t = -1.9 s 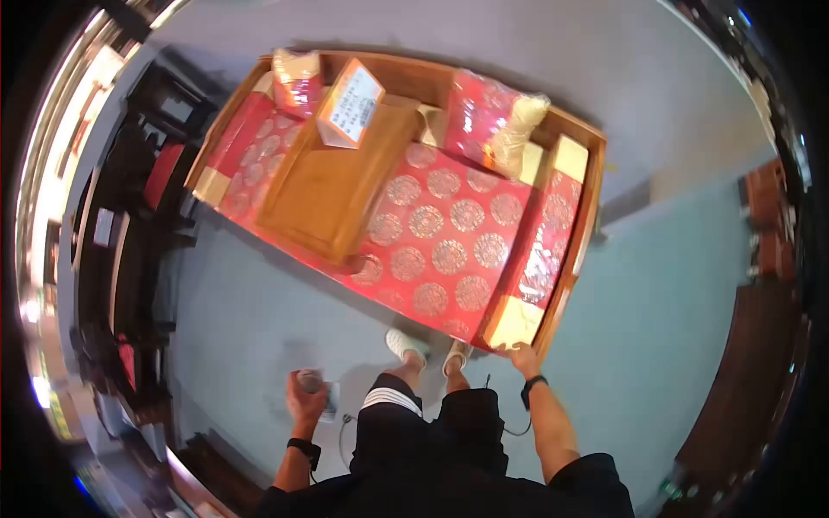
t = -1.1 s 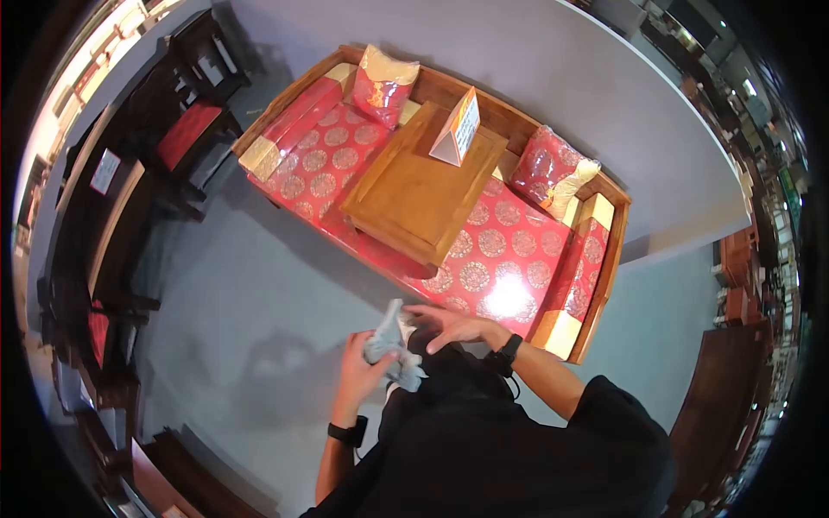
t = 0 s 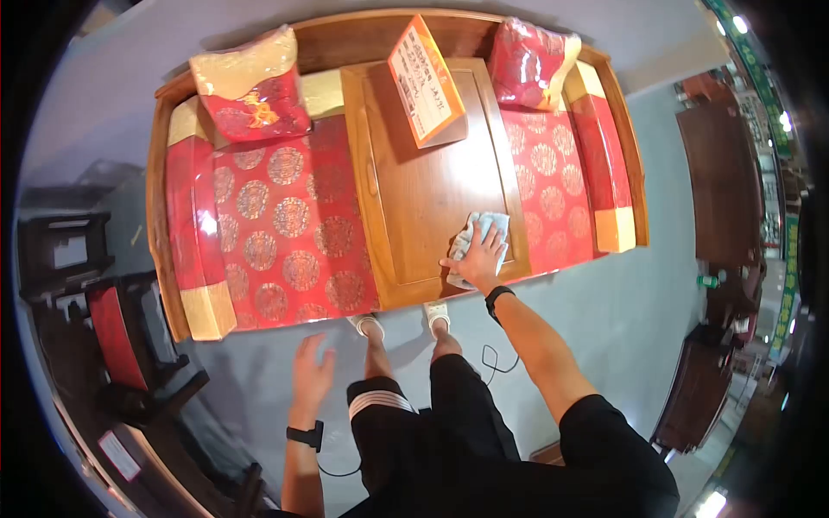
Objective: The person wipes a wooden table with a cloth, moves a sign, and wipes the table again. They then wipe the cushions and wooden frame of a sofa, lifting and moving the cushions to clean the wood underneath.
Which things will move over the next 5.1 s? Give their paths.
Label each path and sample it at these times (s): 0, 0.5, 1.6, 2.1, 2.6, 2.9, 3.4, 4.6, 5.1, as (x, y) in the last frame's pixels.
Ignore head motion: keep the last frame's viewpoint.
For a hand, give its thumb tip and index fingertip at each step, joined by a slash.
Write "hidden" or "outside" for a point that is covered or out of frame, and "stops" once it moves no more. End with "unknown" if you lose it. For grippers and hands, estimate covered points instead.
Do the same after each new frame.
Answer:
light blue cloth: (479, 245) (477, 215) (481, 215) (476, 215) (470, 217) (470, 217) (475, 218) (476, 127) (476, 129)
orange and white price sign: (426, 83) (426, 83) (447, 136) (311, 106) (240, 218) (252, 232) (274, 219) stops
left hand: (331, 353)/(325, 337) (264, 224)/(260, 213) (401, 98)/(405, 91) (255, 137)/(252, 140) (229, 254)/(229, 259) (248, 278)/(250, 281) (324, 248)/(322, 250) (365, 220)/(361, 235) (365, 220)/(362, 233)
right hand: (445, 261)/(479, 219) (458, 208)/(482, 191) (458, 212)/(478, 194) (458, 211)/(479, 194) (459, 209)/(477, 192) (458, 210)/(477, 192) (457, 211)/(477, 193) (458, 132)/(462, 108) (457, 130)/(463, 108)

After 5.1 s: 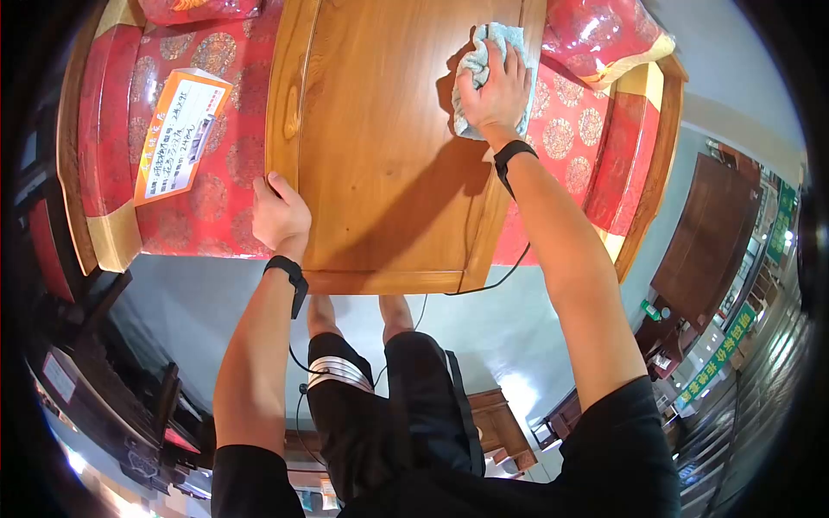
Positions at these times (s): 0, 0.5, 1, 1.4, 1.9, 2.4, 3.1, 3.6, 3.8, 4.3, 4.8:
light blue cloth: (494, 80) (459, 213) (458, 194) (462, 182) (488, 109) (517, 55) (388, 236) (407, 60) (406, 15) outside (354, 1)
right hand: (464, 69)/(488, 40) (430, 221)/(454, 185) (445, 234)/(429, 189) (463, 229)/(432, 192) (491, 159)/(459, 119) (496, 59)/(512, 24) (353, 249)/(376, 205) (352, 71)/(397, 15) (352, 29)/outside outside (305, 2)/outside

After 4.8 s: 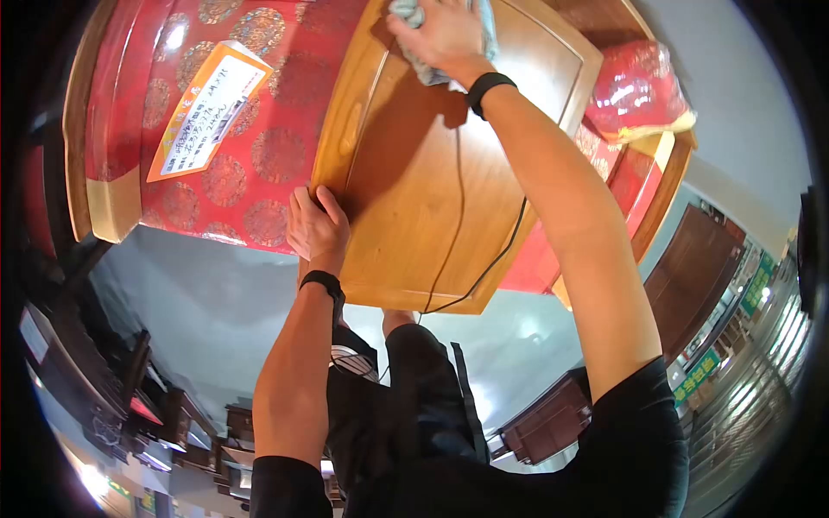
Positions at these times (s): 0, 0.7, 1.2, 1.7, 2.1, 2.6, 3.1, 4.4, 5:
light blue cloth: (443, 34) (355, 234) (511, 221) (564, 98) (572, 59) (511, 188) (446, 283) (555, 133) (545, 177)
left hand: (323, 187)/(312, 194) (290, 211)/(304, 199) (321, 175)/(313, 183) (319, 177)/(310, 182) (320, 180)/(311, 180) (323, 173)/(313, 183) stops
right hand: (395, 18)/outside (317, 259)/(321, 217) (484, 224)/(508, 184) (544, 97)/(553, 62) (560, 44)/(572, 18) (483, 183)/(513, 150) (415, 289)/(438, 261) (552, 113)/(570, 85) (540, 158)/(567, 141)

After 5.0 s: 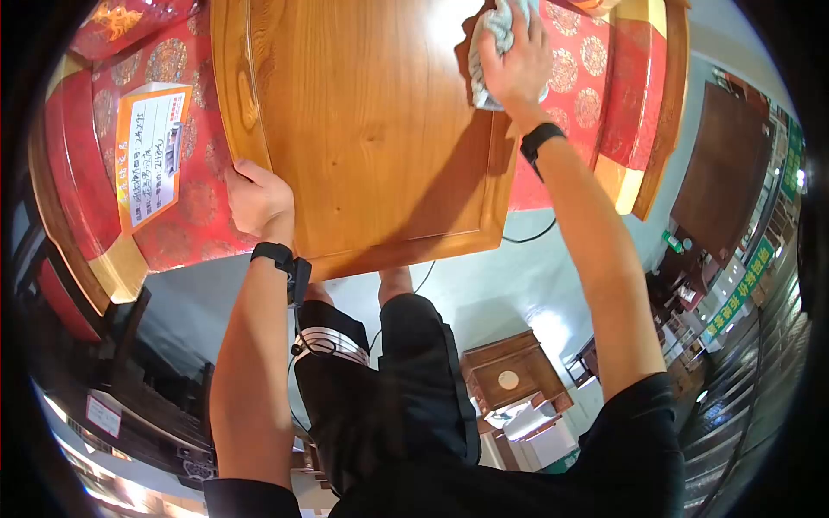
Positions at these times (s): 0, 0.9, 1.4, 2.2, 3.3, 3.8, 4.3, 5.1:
light blue cloth: (504, 54) (398, 158) (407, 160) hidden (324, 243) (358, 238) (157, 208) (162, 178)
orange and white price sign: (152, 155) (151, 152) (119, 16) outside outside stops
red and gold bolster cushion: (78, 168) (78, 168) (78, 168) (78, 168) (78, 168) (78, 168) (78, 168) (83, 215)
left hand: (239, 159)/(241, 168) (145, 167)/(124, 153) unknown
right hand: (485, 33)/(510, 1) (358, 170)/(386, 121) (360, 172)/(390, 126) unknown

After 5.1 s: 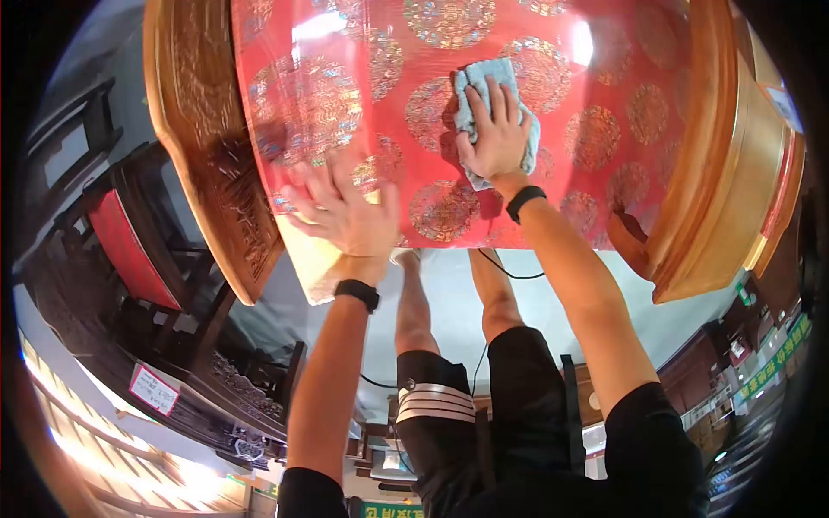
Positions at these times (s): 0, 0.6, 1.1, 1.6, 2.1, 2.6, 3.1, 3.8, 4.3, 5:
light blue cloth: (495, 119) (306, 136) (269, 194) (310, 207) (370, 168) (348, 46) (339, 70) (370, 174) (334, 64) outside
red and gold bolster cushion: (317, 104) (322, 144) (293, 131) (266, 158) (367, 105) (365, 117) (374, 123) (351, 102) (384, 111) (392, 98)
left hand: (380, 181)/(328, 150) (441, 232)/(416, 188) (437, 258)/(431, 216) (291, 276)/(272, 256) (367, 210)/(340, 190) (349, 207)/(326, 178) (353, 205)/(335, 181) (380, 234)/(343, 203) (406, 248)/(358, 194) (409, 250)/(357, 201)
right hand: (462, 132)/(470, 89) (280, 107)/(270, 40) (278, 233)/(252, 210) (327, 251)/(305, 222) (390, 217)/(361, 181) (277, 2)/outside (272, 9)/outside (350, 171)/(347, 117) (285, 11)/outside outside

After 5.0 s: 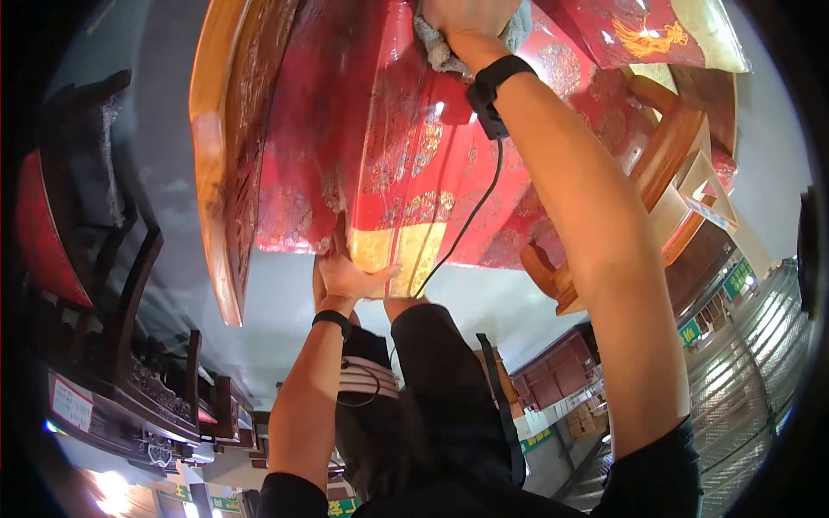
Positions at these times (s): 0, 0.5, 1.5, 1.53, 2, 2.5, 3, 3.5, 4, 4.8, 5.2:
light blue cloth: (464, 35) (446, 63) (453, 207) (454, 204) (461, 186) (529, 148) (568, 123) (535, 152) (480, 201) (516, 175) (560, 136)
red and gold bolster cushion: (408, 129) (405, 135) (428, 68) (426, 63) (392, 33) (321, 44) (344, 35) (390, 52) (439, 110) (440, 61) (429, 78)
left hand: (395, 269)/(340, 214) (385, 257)/(349, 220) (393, 51)/(352, 49) (391, 51)/(349, 54) (375, 54)/(334, 62) (324, 79)/(290, 88) (330, 58)/(298, 76) (370, 33)/(332, 47) (506, 26)/outside (475, 18)/outside (474, 11)/outside
right hand: outside outside (422, 202)/(448, 160) (422, 201)/(448, 160) (431, 184)/(455, 140) (523, 132)/(528, 104) (563, 105)/(588, 95) (533, 131)/(561, 123) (460, 193)/(490, 177) (505, 158)/(519, 148) (581, 114)/(599, 114)

